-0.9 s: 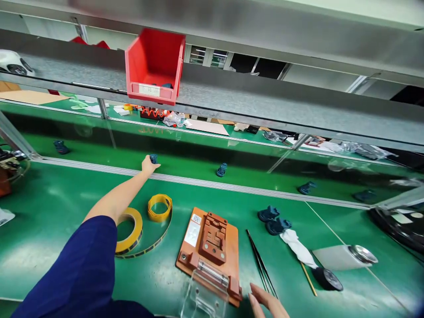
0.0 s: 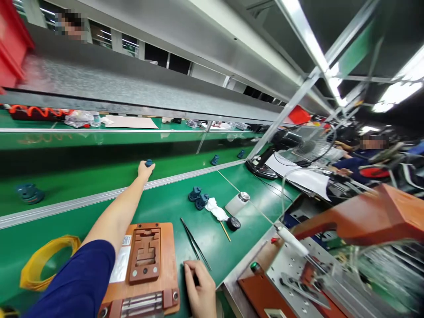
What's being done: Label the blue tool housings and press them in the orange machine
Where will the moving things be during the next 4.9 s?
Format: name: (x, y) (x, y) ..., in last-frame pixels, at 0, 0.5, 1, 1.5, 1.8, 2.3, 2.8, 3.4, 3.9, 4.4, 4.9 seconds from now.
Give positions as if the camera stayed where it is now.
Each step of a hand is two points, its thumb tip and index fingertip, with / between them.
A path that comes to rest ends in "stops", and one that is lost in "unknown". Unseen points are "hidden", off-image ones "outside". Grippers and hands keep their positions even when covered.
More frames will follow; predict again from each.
blue tool housing: (149, 163) (147, 210) (147, 241) stops
black tweezers: (194, 243) (194, 243) (194, 243) (188, 235) (191, 239) (192, 238) (202, 224) (113, 236) (135, 230) (171, 217) (171, 219)
yellow label roll with loose strip: (50, 262) (50, 262) (50, 262) (50, 262) (50, 262) outside outside outside outside outside outside
clear hinged jig lid: outside outside outside (149, 303) (146, 271) (147, 268) stops
small dark label with red lettering: hidden hidden hidden hidden hidden hidden hidden (68, 268) (92, 259) (147, 248) (147, 249)
left hand: (157, 159)/(155, 158) (151, 188)/(159, 202) (113, 272)/(115, 275) outside/(130, 301) (132, 251)/(139, 255) (82, 241)/(90, 232) (90, 235)/(92, 223) (53, 284)/(41, 289) (72, 254)/(76, 256) (96, 256)/(94, 239) (140, 317)/(150, 286)
right hand: (188, 268)/(183, 269) (163, 239)/(168, 218) (148, 260)/(147, 221) (181, 241)/(180, 231) (193, 251)/(197, 239) (195, 250)/(196, 241) (197, 238)/(196, 228) (86, 250)/(101, 240) (110, 245)/(120, 239) (157, 227)/(161, 225) (157, 229)/(162, 227)

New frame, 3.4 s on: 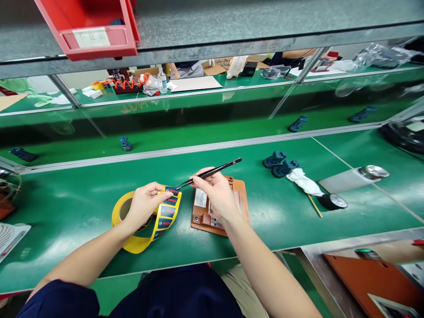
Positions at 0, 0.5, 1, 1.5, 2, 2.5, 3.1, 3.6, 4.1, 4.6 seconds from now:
black tweezers: (209, 173) (228, 172) (257, 171) (256, 173) (254, 173) (252, 173) (270, 189) (278, 208) stops
yellow label roll with loose strip: (142, 216) (142, 212) (142, 205) stops
clear hinged jig lid: (215, 210) (215, 210) (215, 210) (215, 210) (215, 210) (215, 210) (226, 215) (221, 254) (225, 255) (225, 252)
small dark label with red lettering: (172, 190) (190, 187) (225, 194) stops
left hand: (172, 193)/(164, 194) (176, 181)/(175, 185) (190, 187)/(184, 177) (224, 235)/(231, 219) (225, 234)/(231, 219) (233, 234)/(231, 203) (229, 224)/(235, 212) (221, 272)/(235, 261) (224, 263)/(237, 261) (221, 261)/(235, 259)
right hand: (194, 177)/(198, 175) (209, 178)/(213, 178) (241, 177)/(242, 178) (241, 179)/(242, 180) (240, 179)/(241, 180) (237, 180)/(239, 181) (269, 198)/(267, 195) (244, 204)/(230, 196) (236, 203)/(224, 196) (235, 192)/(225, 186)

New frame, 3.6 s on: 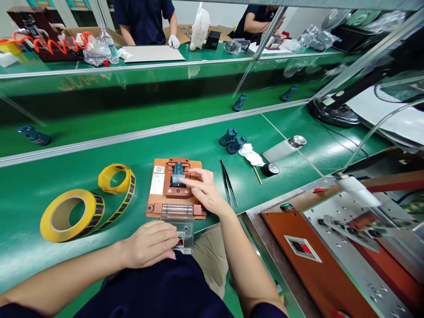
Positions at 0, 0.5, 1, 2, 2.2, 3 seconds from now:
blue tool housing: (178, 175) (178, 175) (178, 175) (204, 192) (205, 192) (193, 190)
small dark label with red lettering: (178, 179) (178, 179) (178, 179) (205, 200) (207, 198) hidden
left hand: (171, 254)/(182, 242) (174, 245)/(184, 241) (172, 244)/(182, 240) (212, 181)/(216, 170) (212, 179)/(215, 169) (203, 173)/(199, 182)
right hand: (194, 185)/(182, 179) (189, 184)/(179, 179) (188, 174)/(180, 169) (219, 194)/(208, 194) (225, 189)/(203, 193) (192, 202)/(188, 195)

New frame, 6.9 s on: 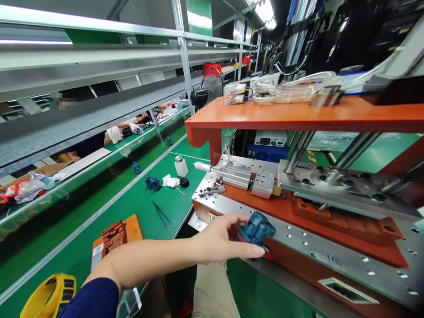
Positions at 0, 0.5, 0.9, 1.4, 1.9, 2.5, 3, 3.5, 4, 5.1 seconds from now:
blue tool housing: (256, 230) (275, 223) (274, 223) (270, 222) (271, 222) (272, 222) (272, 222) (271, 222) (271, 223) (325, 203)
left hand: (267, 256)/(260, 226) (286, 248)/(279, 218) (282, 244)/(276, 217) (277, 237)/(269, 213) (277, 236)/(271, 215) (277, 236)/(271, 215) (278, 237)/(273, 217) (276, 237)/(268, 215) (278, 240)/(268, 215) (322, 215)/(332, 193)

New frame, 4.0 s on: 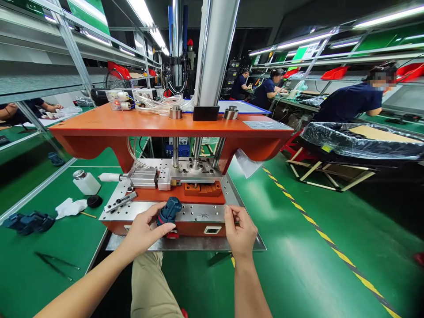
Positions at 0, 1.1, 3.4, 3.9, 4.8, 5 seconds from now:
blue tool housing: (170, 211) (192, 183) hidden hidden hidden hidden
black tweezers: (56, 264) hidden hidden (52, 257) outside outside
left hand: (173, 223)/(169, 205) (191, 192)/(195, 176) unknown
right hand: (227, 209)/(226, 210) (223, 184)/(227, 171) unknown

